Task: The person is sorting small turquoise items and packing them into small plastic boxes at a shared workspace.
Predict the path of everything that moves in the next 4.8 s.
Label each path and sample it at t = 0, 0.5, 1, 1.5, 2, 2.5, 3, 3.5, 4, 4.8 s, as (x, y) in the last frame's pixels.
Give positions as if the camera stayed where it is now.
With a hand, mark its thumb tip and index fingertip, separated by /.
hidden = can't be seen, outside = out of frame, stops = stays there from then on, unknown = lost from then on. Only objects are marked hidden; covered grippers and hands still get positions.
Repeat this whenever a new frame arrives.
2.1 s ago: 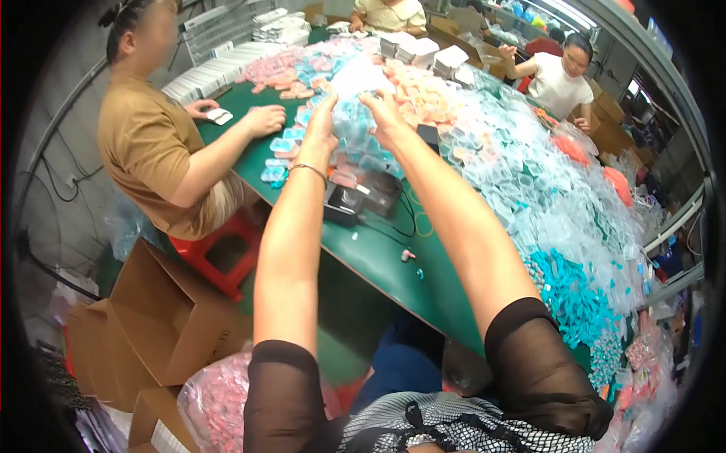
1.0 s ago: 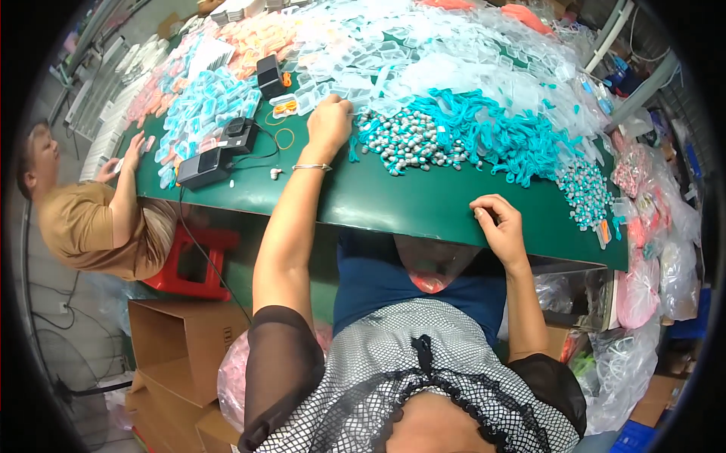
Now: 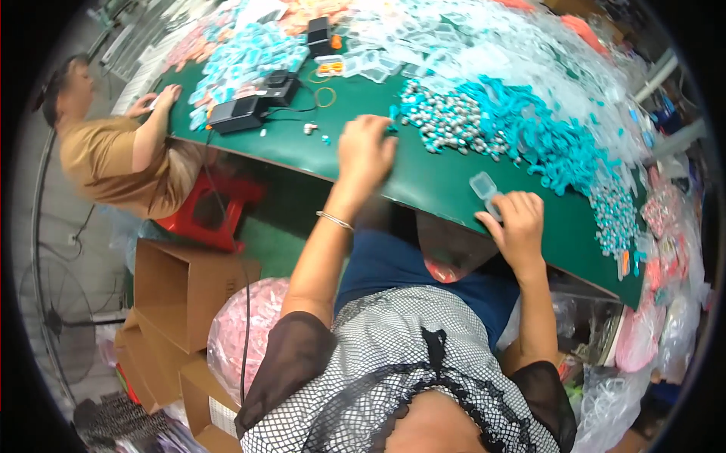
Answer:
clear hinged plastic box: (488, 194) (489, 180) (503, 184) (503, 184) (503, 184) (514, 184) (510, 185) (505, 190) (501, 191) (497, 189)
gray and turquoise earplug: hidden hidden (428, 160) (455, 177) (471, 182) (489, 186) hidden hidden hidden hidden
left hand: (391, 139)/(389, 123) (406, 124)/(402, 118) (424, 160)/(426, 150) (451, 178)/(453, 171) (468, 185)/(469, 177) (490, 190)/(489, 181) (491, 197)/(487, 189) (484, 214)/(489, 193) (484, 216)/(485, 199) (485, 216)/(485, 201)
right hand: (481, 216)/(497, 207) (471, 200)/(481, 188) (589, 224)/(596, 217) (591, 202)/(603, 197) (556, 201)/(562, 197) (553, 203)/(560, 194) (555, 205)/(556, 203) (522, 212)/(525, 209) (522, 220)/(524, 217) (505, 209)/(502, 203)

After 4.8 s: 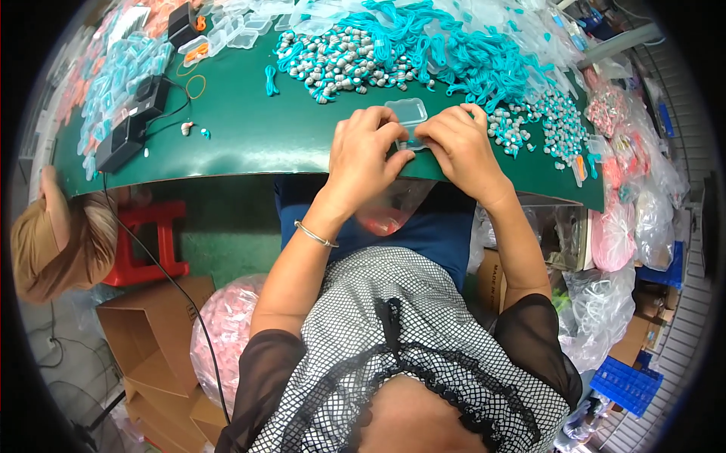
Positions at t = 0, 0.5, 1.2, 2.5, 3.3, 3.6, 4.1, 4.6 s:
clear hinged plastic box: (408, 123) (407, 122) (400, 126) (403, 127) (410, 133) (419, 141) (328, 135) (248, 127)
bundled turquoise cord: hidden hidden (441, 79) (409, 135) (410, 137) hidden hidden hidden
left hand: (406, 155)/(402, 139) (408, 154)/(404, 129) (399, 157)/(398, 126) (397, 158)/(400, 134) (401, 153)/(394, 115) (409, 151)/(408, 127) (323, 151)/(318, 131) (240, 50)/(224, 25)
right hand: (428, 140)/(422, 135) (430, 124)/(426, 114) (442, 88)/(448, 85) (425, 127)/(424, 122) (427, 124)/(431, 112) (425, 150)/(423, 132) (364, 156)/(353, 128) (370, 152)/(363, 141)

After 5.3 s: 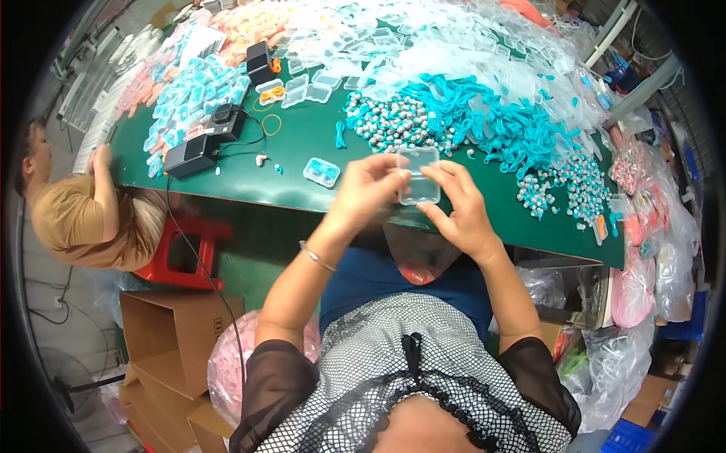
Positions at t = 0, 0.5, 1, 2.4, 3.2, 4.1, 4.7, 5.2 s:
clear hinged plastic box: (419, 176) (443, 197) (442, 198) (442, 198) (443, 191) (441, 199) (443, 200) (443, 209)
bundled turquoise cord: hidden hidden hidden hidden hidden (475, 155) (442, 205) (444, 205)
small gray and turquoise earplug: hidden hidden hidden (483, 201) hidden (446, 212) hidden hidden
left hand: (405, 173)/(409, 164) (356, 150)/(355, 141) (378, 157)/(371, 155) (406, 196)/(406, 189) (436, 212)/(438, 207) (435, 224)/(432, 193) (434, 222)/(432, 193) (437, 218)/(438, 186)
right hand: (424, 202)/(426, 170) (456, 203)/(458, 195) (507, 207)/(509, 203) (485, 204)/(486, 197) (450, 209)/(446, 203) (486, 160)/(490, 145) (457, 203)/(448, 190) (454, 216)/(453, 197)

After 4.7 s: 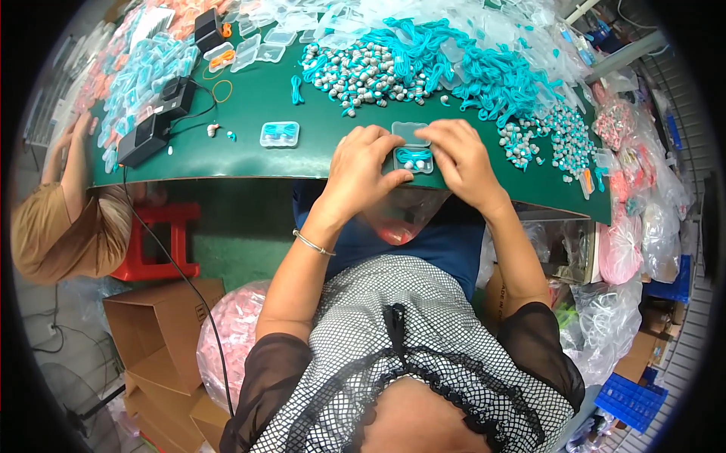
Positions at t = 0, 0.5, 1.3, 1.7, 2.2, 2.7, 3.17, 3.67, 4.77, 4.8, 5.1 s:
clear hinged plastic box: (413, 148) (414, 159) (317, 143) (308, 141) stops
clear hinged plastic box: hidden hidden hidden (366, 34) (409, 147) stops
left hand: (405, 175)/(401, 142) (409, 169)/(407, 135) (326, 158)/(314, 133) (317, 143)/(309, 128) (343, 117)/(340, 109) (360, 122)/(361, 118) (370, 127)/(369, 120) (399, 160)/(396, 152) (401, 173)/(396, 157) stops
right hand: (429, 152)/(418, 138) (427, 167)/(424, 145) (354, 54)/(351, 45) (362, 41)/(360, 37) (436, 171)/(432, 164) (510, 145)/(510, 140) (499, 141)/(498, 135) (446, 153)/(443, 146) (451, 102)/(448, 94) (447, 93)/(442, 85) (451, 80)/(438, 70)

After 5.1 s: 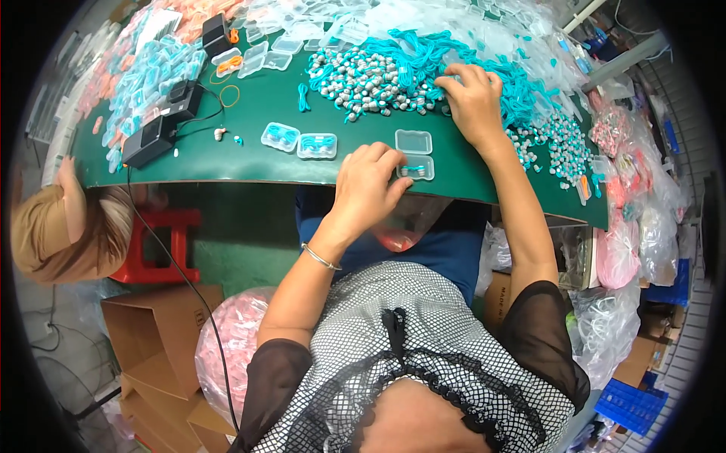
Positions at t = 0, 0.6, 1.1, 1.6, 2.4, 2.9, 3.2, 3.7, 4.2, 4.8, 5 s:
clear hinged plastic box: (280, 137) (280, 137) (280, 137) (280, 137) (280, 137) (280, 137) (280, 137) (274, 134) (269, 130) (241, 123) (239, 123)
clear hinged plastic box: (318, 145) (318, 145) (318, 145) (318, 145) (318, 145) (318, 145) (318, 145) (299, 130) (309, 129) (274, 113) (275, 111)
clear hinged plastic box: (414, 155) (412, 152) (413, 154) (414, 153) (414, 162) (412, 161) (402, 167) (317, 148) (329, 145) (289, 128) (287, 129)
clear hinged plastic box: hidden hidden hidden hidden hidden hidden hidden hidden hidden (459, 21) (492, 14)
bundled turquoise cord: (436, 86) (411, 160) (413, 161) (414, 161) (415, 165) hidden hidden hidden hidden hidden hidden
left hand: (407, 181)/(402, 164) (406, 180)/(406, 146) (406, 183)/(399, 150) (406, 181)/(394, 151) (407, 185)/(399, 163) (400, 175)/(401, 151) (396, 180)/(389, 164) (300, 145)/(292, 126) (336, 158)/(322, 120) (296, 136)/(280, 105) (297, 137)/(275, 104)
right hand: (451, 90)/(439, 81) (426, 163)/(424, 153) (431, 157)/(425, 145) (424, 142)/(427, 129) (429, 154)/(431, 143) (419, 179)/(420, 158) (409, 176)/(406, 159) (418, 49)/(416, 29) (419, 30)/(421, 17) (449, 16)/(449, 9) (480, 5)/(485, 0)

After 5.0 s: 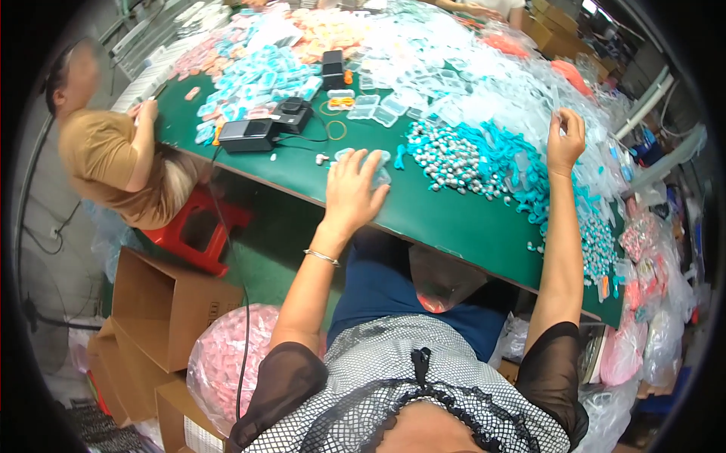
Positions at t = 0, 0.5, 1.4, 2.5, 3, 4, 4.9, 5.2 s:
clear hinged plastic box: (561, 122) (502, 192) (469, 221) (450, 227) stops
left hand: (384, 186)/(377, 152) (388, 172)/(386, 153) (429, 194)/(432, 181) (423, 208)/(423, 203) (431, 219)/(431, 211) (443, 245)/(445, 220) stops
right hand: (554, 112)/(558, 109) (506, 210)/(509, 206) (485, 239)/(483, 231) (527, 248)/(528, 241) (524, 246)/(525, 238) (485, 192)/(488, 179) (468, 234)/(468, 227) (468, 232)/(468, 224)

